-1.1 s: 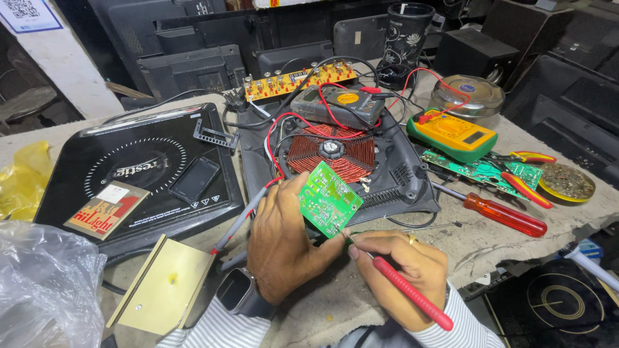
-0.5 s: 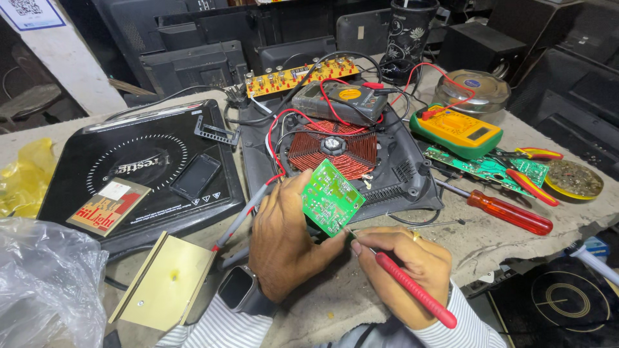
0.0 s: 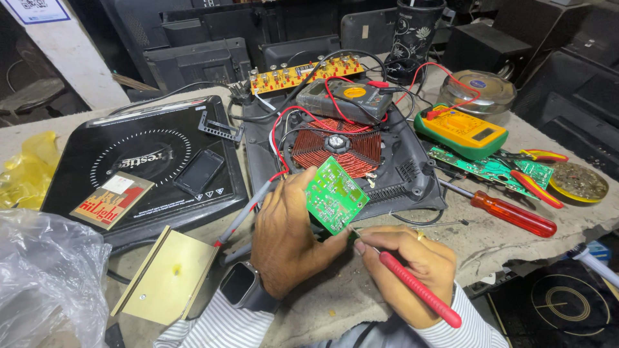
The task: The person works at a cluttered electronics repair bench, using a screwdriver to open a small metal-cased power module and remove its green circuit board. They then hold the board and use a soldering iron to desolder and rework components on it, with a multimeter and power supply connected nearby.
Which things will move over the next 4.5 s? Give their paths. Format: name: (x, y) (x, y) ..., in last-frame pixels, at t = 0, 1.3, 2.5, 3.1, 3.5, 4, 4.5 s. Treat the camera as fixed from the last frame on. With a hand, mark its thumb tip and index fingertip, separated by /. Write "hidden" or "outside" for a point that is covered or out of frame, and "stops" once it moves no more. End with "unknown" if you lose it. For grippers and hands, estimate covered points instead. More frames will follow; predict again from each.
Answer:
right hand: (366, 256)/(365, 242) (365, 248)/(369, 234) stops

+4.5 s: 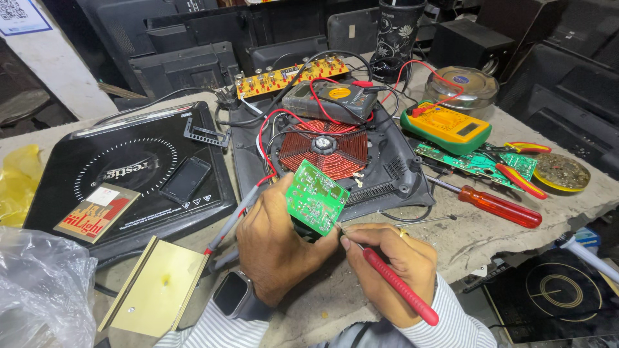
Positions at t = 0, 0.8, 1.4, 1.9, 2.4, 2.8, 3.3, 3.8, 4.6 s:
red-handled pointed metal tool: (390, 276) (424, 250) (422, 190) (396, 218) (402, 208) (396, 221) (399, 210) stops
left hand: (334, 225)/(288, 172) (333, 235)/(307, 166) (322, 241)/(313, 163) (325, 241)/(312, 160) (324, 241)/(314, 162) stops
right hand: (352, 246)/(355, 235) (372, 232)/(375, 220) (375, 198)/(373, 184) (355, 213)/(354, 204) (356, 207)/(357, 197) (354, 217)/(352, 208) (354, 212)/(355, 203) stops

